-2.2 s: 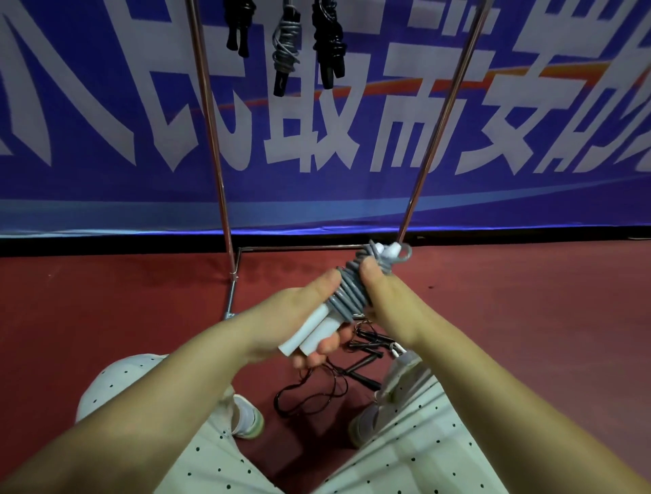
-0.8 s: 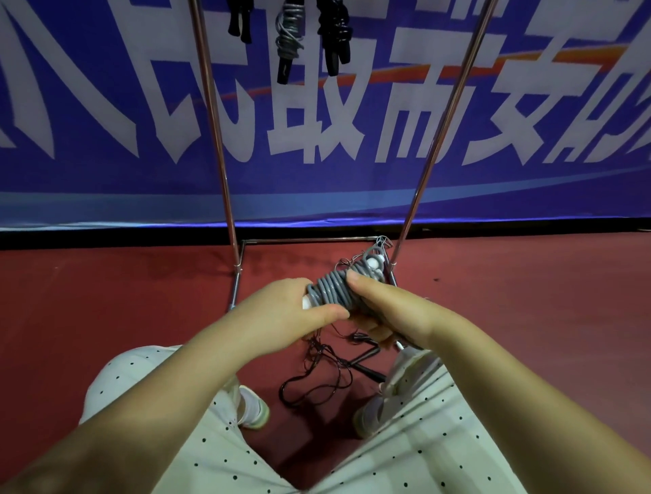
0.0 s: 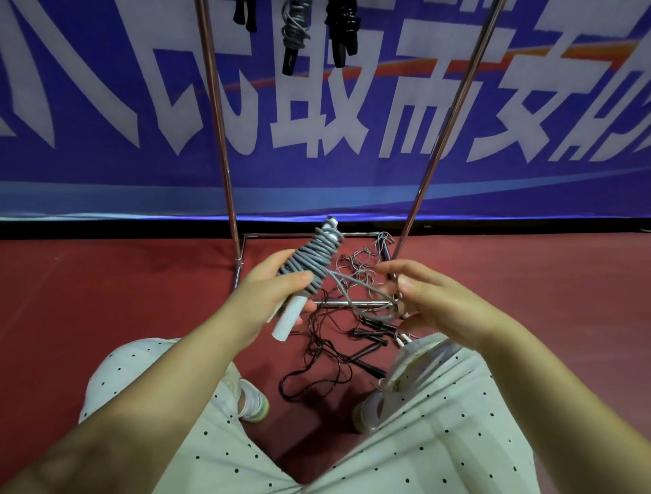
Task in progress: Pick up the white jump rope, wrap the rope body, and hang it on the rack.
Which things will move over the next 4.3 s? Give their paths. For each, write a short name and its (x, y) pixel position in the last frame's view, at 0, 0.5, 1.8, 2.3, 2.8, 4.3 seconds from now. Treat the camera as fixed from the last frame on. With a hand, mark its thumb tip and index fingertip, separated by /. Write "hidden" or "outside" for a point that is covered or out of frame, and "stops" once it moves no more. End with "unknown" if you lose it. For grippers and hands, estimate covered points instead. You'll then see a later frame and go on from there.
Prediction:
white-handled jump rope with gray cord: (306, 273) (303, 278) (341, 278) (335, 286) (334, 285) (341, 301)
left hand: (308, 274)/(315, 254) (306, 276)/(314, 263) (348, 260)/(349, 251) (352, 292)/(349, 281) (352, 297)/(346, 239) (350, 311)/(356, 264)
right hand: (393, 283)/(370, 269) (378, 287)/(386, 300) (386, 224)/(371, 226) (370, 238)/(372, 238) (353, 250)/(361, 253) (366, 280)/(362, 252)

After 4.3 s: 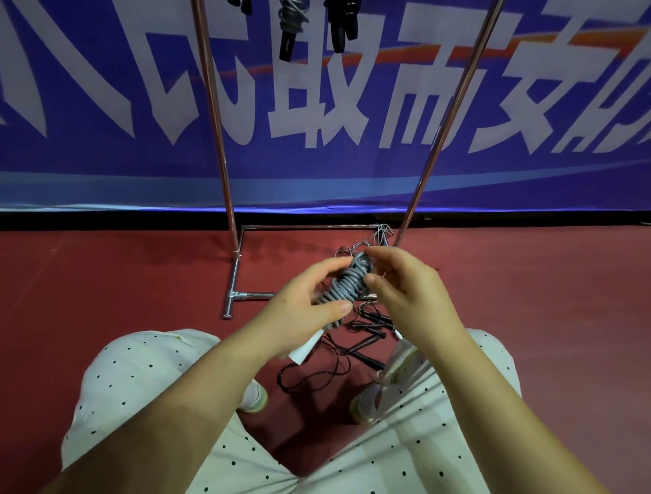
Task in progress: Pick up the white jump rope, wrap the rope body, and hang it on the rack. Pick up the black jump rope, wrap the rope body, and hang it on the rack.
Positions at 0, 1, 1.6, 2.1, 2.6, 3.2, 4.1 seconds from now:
white-handled jump rope with gray cord: (339, 295) (327, 293) (340, 287) (366, 221) (391, 106) outside (379, 4)
left hand: (348, 305)/(355, 257) (334, 309)/(353, 267) (351, 301)/(373, 256) (375, 203)/(375, 191) (406, 58)/(413, 75) outside (340, 169)/(340, 174)
right hand: (364, 274)/(361, 245) (353, 258)/(362, 265) (359, 238)/(373, 253) (401, 154)/(390, 185) (434, 29)/(427, 36) outside (350, 171)/(356, 174)

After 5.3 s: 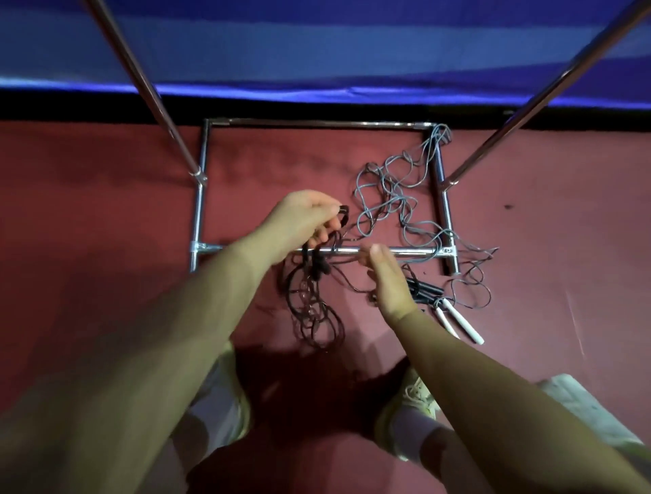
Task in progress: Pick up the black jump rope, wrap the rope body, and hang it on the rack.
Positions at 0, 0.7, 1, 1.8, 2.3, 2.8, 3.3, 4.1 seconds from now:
black jump rope with thick handles: (317, 270) outside outside (310, 368) (296, 372) (298, 328) (260, 314) (314, 371)
left hand: (330, 210)/(341, 212) (373, 127)/(416, 140) (318, 203)/(336, 207) (361, 342)/(384, 351) (370, 355)/(386, 363) (373, 368)/(396, 321) (316, 299)/(332, 263) (379, 424)/(427, 364)
right hand: (370, 241)/(355, 250) (398, 246)/(384, 256) (433, 263)/(426, 292) (431, 180)/(437, 150) (382, 255)/(400, 296) (425, 213)/(370, 285) (351, 296)/(331, 280) (486, 322)/(333, 282)

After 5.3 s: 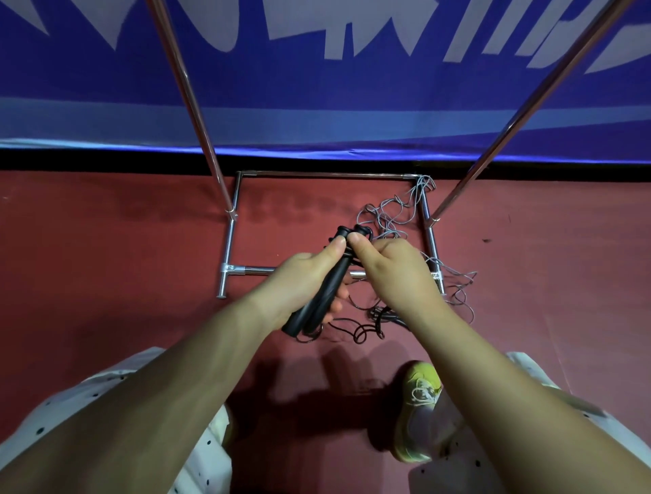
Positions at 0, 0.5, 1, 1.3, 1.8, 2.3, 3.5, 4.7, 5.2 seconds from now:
black jump rope with thick handles: (328, 280) (320, 266) (311, 258) (346, 282) (350, 286) (331, 263) (355, 266) (346, 253) (359, 255)
left hand: (346, 236)/(349, 278) (331, 235)/(334, 267) (320, 232)/(318, 263) (351, 281)/(332, 304) (369, 262)/(368, 293) (351, 229)/(359, 271) (339, 232)/(380, 303) (348, 267)/(328, 263) (343, 228)/(378, 298)
right hand: (349, 231)/(381, 271) (365, 274)/(364, 250) (366, 243)/(367, 239) (359, 259)/(370, 271) (373, 212)/(373, 247) (370, 221)/(364, 247) (384, 214)/(367, 237) (356, 226)/(366, 221) (386, 215)/(374, 199)

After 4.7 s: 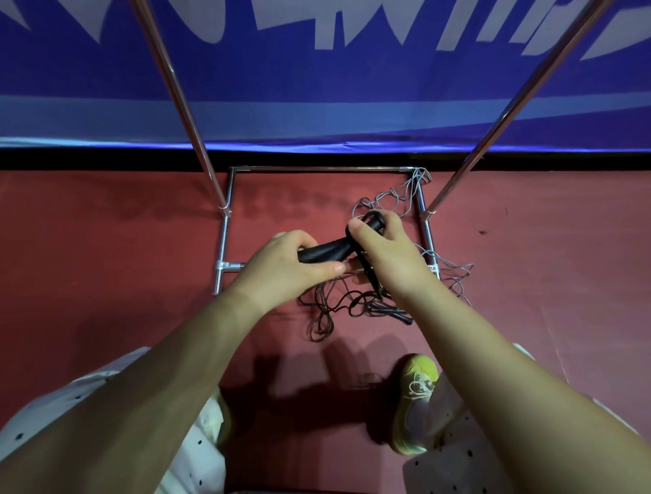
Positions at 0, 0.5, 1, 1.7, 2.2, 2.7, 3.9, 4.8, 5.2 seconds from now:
black jump rope with thick handles: (338, 247) (349, 250) (333, 250) (334, 246) (344, 262) (337, 247) (343, 248) (344, 242) (347, 238)
left hand: (340, 261)/(320, 258) (332, 222)/(369, 293) (325, 225)/(337, 283) (334, 257)/(321, 247) (333, 227)/(363, 306) (334, 238)/(329, 283) (333, 225)/(364, 279) (344, 255)/(331, 275) (340, 277)/(328, 239)
right hand: (347, 219)/(358, 215) (377, 208)/(365, 192) (357, 217)/(344, 222) (351, 213)/(354, 238) (364, 224)/(355, 193) (358, 214)/(362, 207) (367, 228)/(366, 239) (364, 211)/(354, 257) (357, 209)/(361, 238)

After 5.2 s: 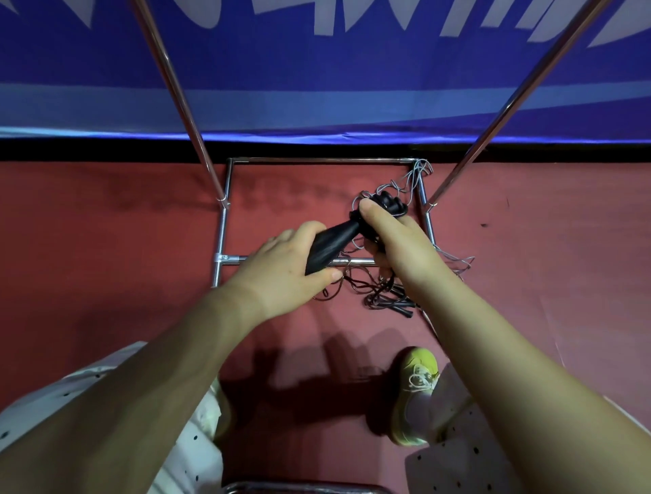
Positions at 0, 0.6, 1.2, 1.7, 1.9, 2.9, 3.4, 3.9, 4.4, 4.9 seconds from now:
black jump rope with thick handles: (348, 230) (344, 249) (341, 232) (339, 240) (342, 242) (327, 221) (323, 217) (338, 232) (344, 244) (332, 241)
left hand: (341, 271)/(328, 231) (323, 212)/(357, 290) (324, 236)/(321, 266) (338, 262)/(322, 248) (346, 269)/(322, 258) (312, 218)/(336, 261) (315, 219)/(311, 246) (336, 261)/(308, 237) (314, 213)/(356, 277) (321, 228)/(329, 273)
right hand: (358, 200)/(362, 230) (357, 217)/(355, 223) (347, 216)/(363, 277) (347, 211)/(342, 273) (342, 223)/(353, 267) (361, 210)/(360, 280) (383, 192)/(343, 243) (348, 222)/(347, 262) (354, 227)/(353, 255) (345, 225)/(360, 275)

